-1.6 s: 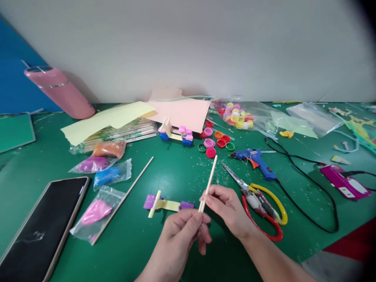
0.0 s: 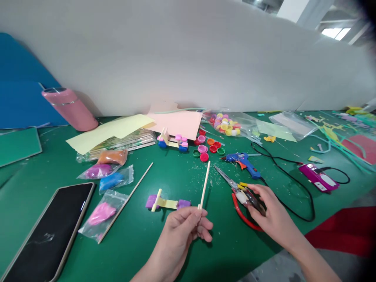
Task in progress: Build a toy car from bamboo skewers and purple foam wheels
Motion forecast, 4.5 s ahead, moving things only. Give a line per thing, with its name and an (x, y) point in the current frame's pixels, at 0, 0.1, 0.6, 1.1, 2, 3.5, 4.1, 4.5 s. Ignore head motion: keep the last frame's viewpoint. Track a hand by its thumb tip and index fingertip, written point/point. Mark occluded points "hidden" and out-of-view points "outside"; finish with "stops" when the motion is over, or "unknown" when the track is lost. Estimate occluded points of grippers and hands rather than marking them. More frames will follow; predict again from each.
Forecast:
scissors with red and yellow handles: (243, 197) (243, 197) (249, 196) (224, 198) (223, 196) (231, 196) (226, 193) (225, 192)
left hand: (203, 209)/(209, 215) (203, 210)/(209, 216) (199, 208)/(206, 214) (205, 212)/(210, 222) (206, 211)/(211, 225) (203, 210)/(205, 225) (204, 207)/(207, 222) (207, 206)/(213, 222)
right hand: (249, 205)/(246, 189) (252, 210)/(247, 190) (247, 208)/(243, 191) (203, 207)/(211, 198) (199, 204)/(206, 203) (204, 204)/(213, 198) (201, 203)/(213, 197) (203, 199)/(213, 195)

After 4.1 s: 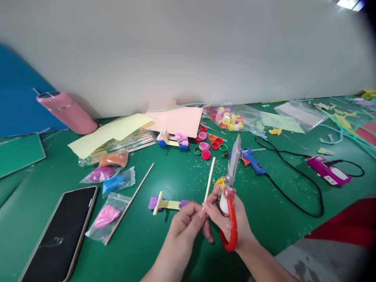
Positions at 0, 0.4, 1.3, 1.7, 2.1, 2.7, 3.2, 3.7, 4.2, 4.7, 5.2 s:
scissors with red and yellow handles: (228, 196) (226, 195) (226, 189) (229, 189) (223, 191) (221, 192) (235, 196) (239, 198) stops
bamboo skewer: (209, 186) (208, 189) (214, 183) (212, 187) (209, 194) (208, 193) (195, 181) (202, 184) (211, 191) (209, 191) (207, 191)
short bamboo piece: hidden hidden hidden hidden hidden hidden (198, 201) (205, 206) (210, 207) (207, 205) (204, 204)
left hand: (206, 209)/(209, 225) (209, 209)/(215, 225) (211, 211)/(215, 219) (210, 210)/(214, 218) (208, 208)/(213, 220) (211, 209)/(216, 217) (200, 198)/(205, 199) (208, 202)/(212, 205) (216, 208)/(223, 216) (212, 209)/(220, 220) (213, 208)/(219, 216)
right hand: (202, 205)/(214, 199) (204, 202)/(215, 197) (206, 198)/(214, 195) (209, 197)/(214, 192) (204, 204)/(213, 194) (203, 203)/(214, 194) (217, 204)/(221, 194) (237, 202)/(233, 191) (208, 194)/(212, 203) (205, 204)/(210, 208) (203, 204)/(208, 208)

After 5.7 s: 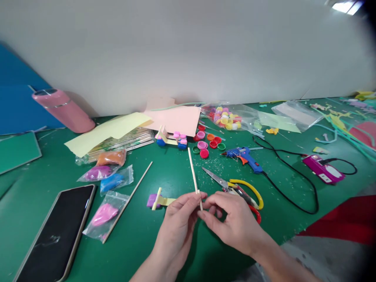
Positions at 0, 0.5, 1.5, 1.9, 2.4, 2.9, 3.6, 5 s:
scissors with red and yellow handles: (235, 193) (235, 193) (235, 193) (234, 195) (235, 208) (232, 217) (236, 213) (230, 223)
bamboo skewer: (195, 179) (198, 179) (197, 179) (199, 182) (188, 180) (199, 184) (204, 185) (211, 186)
short bamboo piece: (200, 199) (202, 200) (200, 200) (200, 204) (188, 202) hidden hidden hidden
left hand: (203, 195)/(206, 195) (206, 197)/(209, 196) (202, 194)/(207, 197) (204, 199)/(208, 201) (193, 200)/(197, 201) (199, 205)/(204, 206) (202, 210)/(204, 206) (199, 208)/(204, 218)
right hand: (202, 213)/(205, 215) (205, 212)/(212, 222) (246, 202)/(238, 189) (248, 206)/(237, 186) (244, 226)/(233, 191) (240, 238)/(229, 195) (242, 250)/(230, 199) (231, 232)/(229, 224)

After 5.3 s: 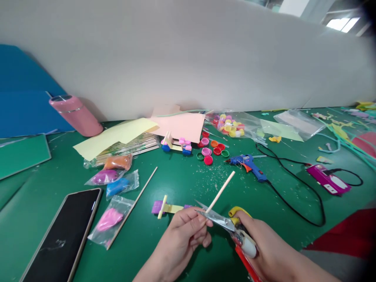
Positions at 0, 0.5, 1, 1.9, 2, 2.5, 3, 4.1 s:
bamboo skewer: (218, 196) (229, 209) (217, 193) (216, 193) (218, 195) (222, 196) stops
left hand: (207, 217)/(212, 226) (213, 229)/(220, 243) (208, 216)/(210, 235) (208, 215)/(213, 228) (208, 216)/(213, 231) (210, 214)/(215, 227) (210, 217)/(212, 237) (210, 214)/(216, 228)
right hand: (239, 246)/(238, 236) (243, 241)/(241, 228) (240, 244)/(239, 234) (236, 251)/(240, 236) (237, 253)/(240, 236) (236, 245)/(239, 230) (234, 245)/(240, 235) (234, 248)/(240, 235)

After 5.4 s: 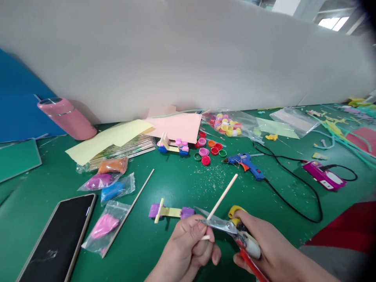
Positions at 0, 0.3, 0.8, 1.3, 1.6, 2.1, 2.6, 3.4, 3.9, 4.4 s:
scissors with red and yellow handles: (243, 237) (244, 239) (240, 238) (240, 236) (241, 236) (241, 237) (242, 203) (237, 195) stops
bamboo skewer: (221, 200) (221, 200) (219, 197) (218, 197) (217, 196) (218, 199) (212, 193) (214, 215) (213, 213) (216, 207)
short bamboo piece: (205, 237) (206, 238) (207, 227) (207, 234) (208, 230) (205, 242) (202, 233) hidden hidden (206, 230)
left hand: (206, 222)/(212, 241) (207, 220)/(215, 238) (205, 222)/(208, 241) (203, 218)/(211, 237) (205, 217)/(211, 233) (207, 224)/(209, 242) (201, 215)/(207, 232) (206, 227)/(216, 234) (207, 224)/(215, 233) (206, 215)/(212, 229)
right hand: (237, 256)/(237, 234) (235, 254)/(239, 239) (234, 256)/(236, 241) (234, 257)/(237, 237) (232, 250)/(237, 236) (232, 248)/(237, 235) (240, 212)/(240, 193) (215, 214)/(213, 216) (213, 212)/(213, 217) (217, 207)/(213, 216)

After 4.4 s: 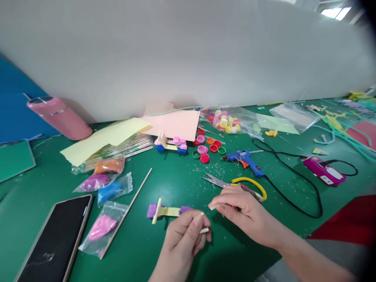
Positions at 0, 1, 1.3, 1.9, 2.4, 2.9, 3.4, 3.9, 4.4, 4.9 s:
scissors with red and yellow handles: (236, 193) (236, 193) (236, 193) (241, 215) (239, 234) (240, 236) (239, 237) (238, 238) (236, 232) (238, 220)
bamboo skewer: (215, 206) (209, 200) stops
short bamboo piece: (204, 230) (203, 225) (203, 224) (201, 225) (202, 225) hidden hidden hidden (203, 222) (202, 223)
left hand: (204, 215)/(210, 229) (201, 211)/(209, 221) (200, 210)/(208, 220) (199, 213)/(207, 220) (200, 219)/(207, 223) (202, 221)/(207, 230) (203, 220)/(207, 232) (202, 218)/(206, 234) (202, 216)/(208, 223) (198, 211)/(207, 219)
right hand: (216, 206)/(212, 215) (233, 195)/(225, 188) (250, 205)/(246, 185) (247, 232)/(237, 201) (248, 255)/(233, 210) (238, 260)/(226, 220) (239, 257)/(227, 228) (238, 256)/(227, 228) (235, 249)/(231, 239) (236, 232)/(232, 216)

